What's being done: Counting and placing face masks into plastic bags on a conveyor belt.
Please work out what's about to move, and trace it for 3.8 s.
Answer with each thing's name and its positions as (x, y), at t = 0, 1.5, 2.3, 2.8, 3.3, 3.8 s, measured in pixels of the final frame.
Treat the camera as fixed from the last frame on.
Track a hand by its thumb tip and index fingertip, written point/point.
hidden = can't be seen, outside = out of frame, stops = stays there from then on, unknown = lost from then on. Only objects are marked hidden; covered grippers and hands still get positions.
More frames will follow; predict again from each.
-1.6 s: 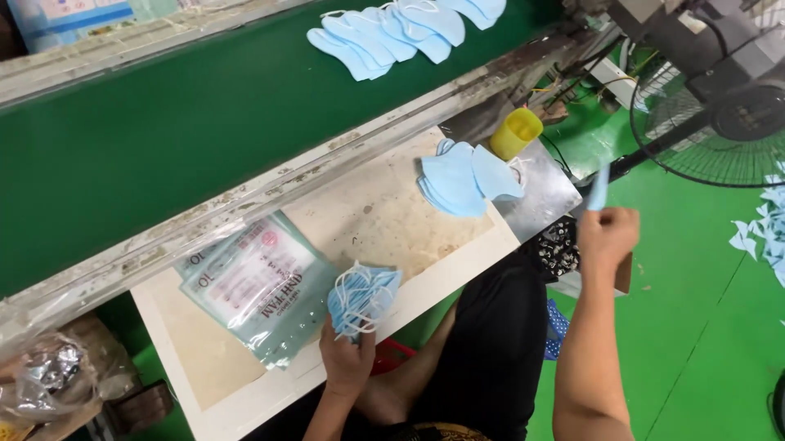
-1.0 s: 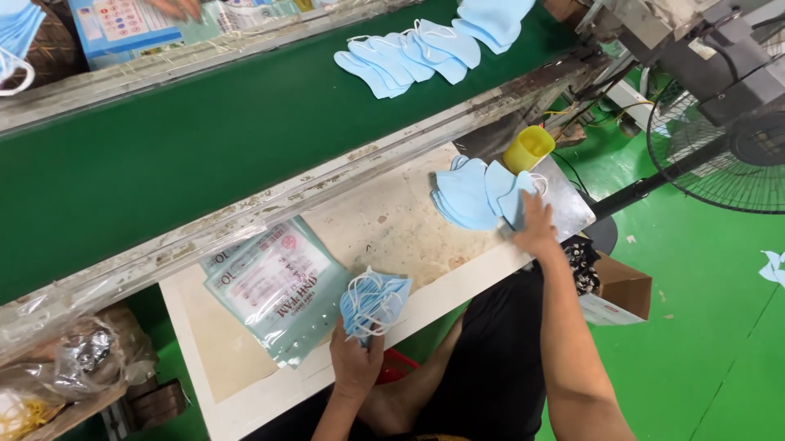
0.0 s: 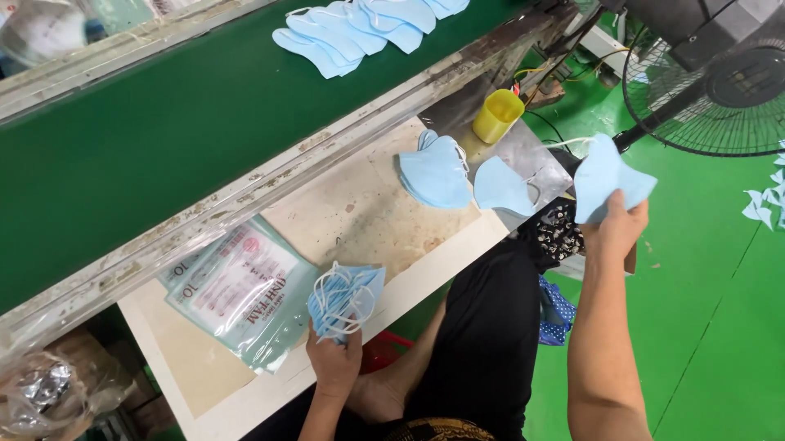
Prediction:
stack of blue face masks: (345, 300) (348, 298) (359, 305) (362, 309) (337, 302) (383, 319)
blue face mask: (610, 181) (516, 198) stops
printed plastic bag: (243, 292) (243, 292) (243, 292) (243, 292) (281, 291) (340, 290)
left hand: (354, 318)/(348, 310) (357, 318)/(347, 307) (364, 314)/(343, 285) (274, 325)/(271, 315) unknown
right hand: (616, 191)/(628, 177) (510, 177)/(475, 181) (371, 323)/(360, 283) (370, 295)/(368, 289) (345, 303)/(341, 296) (395, 295)/(388, 270)

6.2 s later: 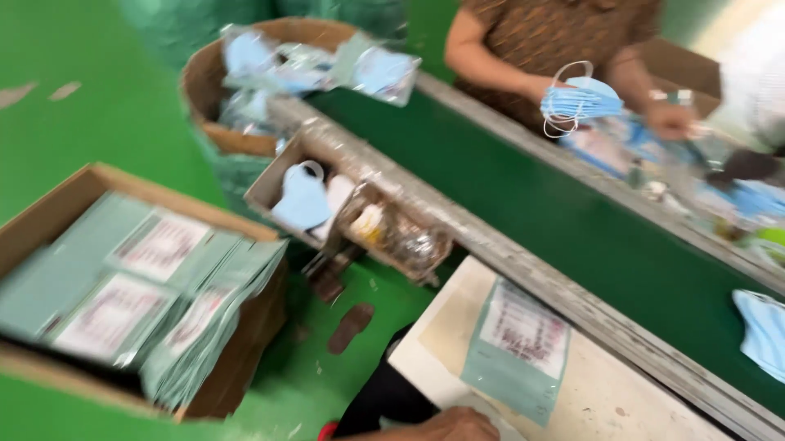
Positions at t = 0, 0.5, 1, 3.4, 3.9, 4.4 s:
printed plastic bag: (481, 419) outside (527, 259) hidden hidden hidden
stack of blue face masks: hidden hidden hidden (514, 422) outside outside
left hand: outside (530, 437)/(522, 430) (434, 263)/(435, 257) (476, 384)/(494, 376) unknown

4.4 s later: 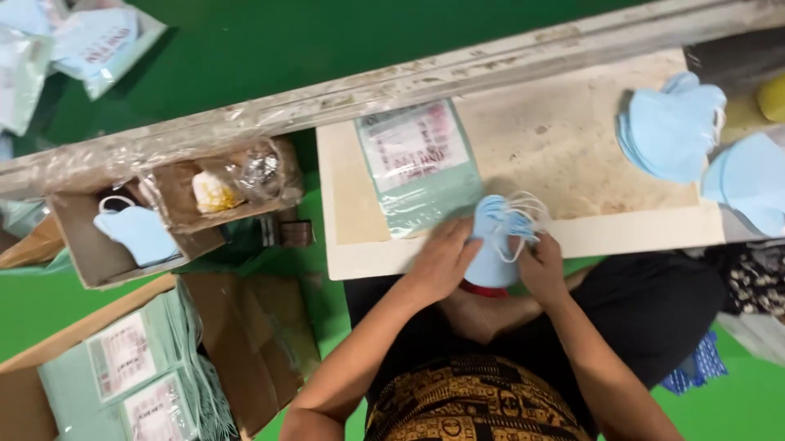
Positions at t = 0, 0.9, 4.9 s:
printed plastic bag: (420, 168) (434, 146) (82, 101)
stack of blue face masks: (500, 239) (527, 245) (76, 93)
left hand: (471, 247)/(471, 210) (426, 187)/(427, 185) (161, 191)/(174, 169)
right hand: (512, 241)/(509, 239) (520, 219)/(522, 191) (488, 201)/(489, 188)

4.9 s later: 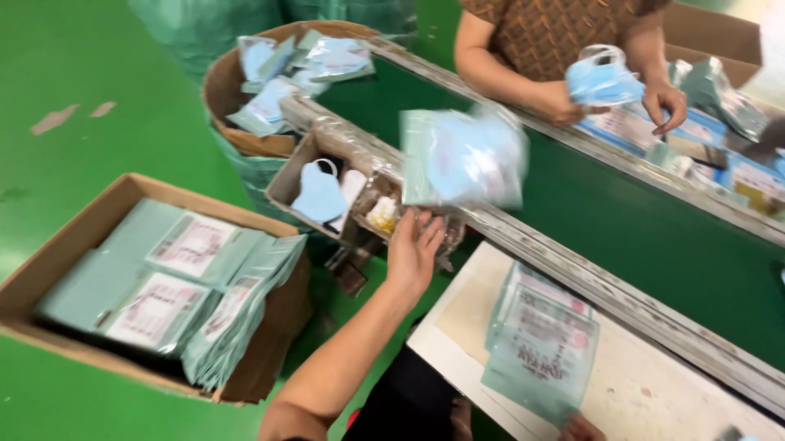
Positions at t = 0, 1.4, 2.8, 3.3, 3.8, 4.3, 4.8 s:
printed plastic bag: (464, 157) (434, 100) (434, 100) (434, 100) (434, 100) hidden hidden
stack of blue face masks: (472, 154) (436, 96) (436, 96) (436, 96) (436, 96) hidden hidden
printed plastic bag: (542, 355) (542, 355) (542, 355) (542, 355) (542, 355) (550, 346) (635, 368)
stack of blue face masks: hidden outside (610, 427) (596, 431) (598, 427) outside outside
left hand: (411, 213)/(424, 209) (508, 425)/(514, 413) (577, 434)/(593, 385) outside/(577, 373) outside/(581, 411) (503, 383)/(518, 373) (597, 396)/(590, 393)
right hand: (561, 429)/(570, 419) outside outside/(602, 440) outside/(587, 418) outside outside outside/(610, 438)

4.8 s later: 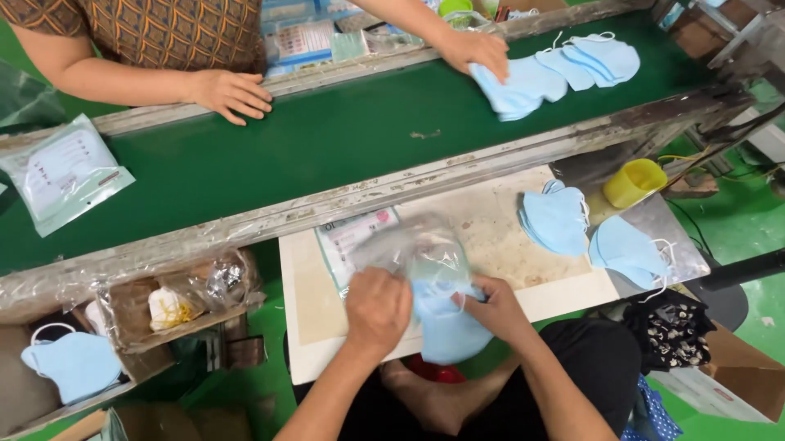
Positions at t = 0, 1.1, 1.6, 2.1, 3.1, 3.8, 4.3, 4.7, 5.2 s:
blue face mask: (629, 252) (629, 252) (629, 252) (629, 252) (629, 252) (629, 252) (629, 214) (622, 231) (495, 301)
small pile of blue face masks: (621, 251) (621, 251) (621, 251) (621, 251) (621, 251) (621, 251) (621, 215) (616, 232) (494, 304)
printed plastic bag: (411, 255) (423, 261) (432, 376) (434, 371) (170, 196) stops
stack of blue face masks: (446, 316) (445, 287) hidden hidden (170, 188) stops
blue face mask: hidden (549, 73) (549, 73) (549, 73) (549, 73) (369, 236) (425, 286) (436, 265) (498, 298)
left hand: (410, 297)/(404, 301) (458, 331)/(450, 310) (425, 376)/(406, 361) unknown
right hand: (456, 296)/(452, 293) (456, 306)/(449, 294) (471, 375)/(443, 365) (440, 369)/(438, 342) (475, 152)/(478, 130) (421, 307)/(413, 274) (644, 207)/(652, 193) (627, 246)/(638, 242) (508, 279)/(489, 274)

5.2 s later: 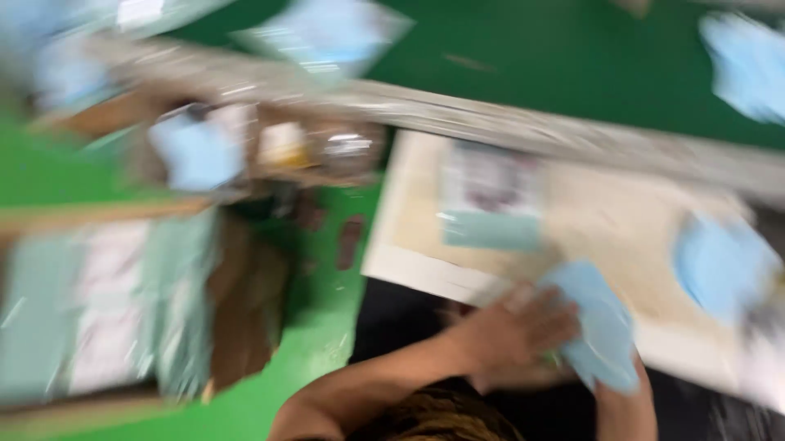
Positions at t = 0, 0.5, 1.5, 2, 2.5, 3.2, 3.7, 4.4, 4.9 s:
blue face mask: (595, 325) (153, 124) hidden hidden hidden hidden hidden (189, 146) (189, 146)
small pile of blue face masks: (592, 327) (154, 128) hidden hidden hidden hidden hidden (189, 149) (189, 149)
blue face mask: (586, 318) (128, 127) hidden hidden hidden hidden hidden (189, 143) (189, 143)
stack of blue face masks: hidden hidden outside outside outside outside (743, 75) (518, 212) (529, 266)
left hand: (552, 369)/(578, 326) (168, 160)/(142, 154) (482, 255)/(476, 215) (475, 263)/(473, 223) (458, 247)/(458, 215) (481, 264)/(476, 221) (487, 275)/(484, 235) (529, 262)/(521, 221) (512, 290)/(511, 217)
right hand: (600, 302)/(580, 285) (497, 240)/(480, 236) (559, 275)/(561, 265) (553, 276)/(554, 271) (553, 270)/(555, 266) (734, 184)/(758, 171) (691, 110)/(784, 78) (505, 289)/(539, 234) (543, 292)/(545, 272)

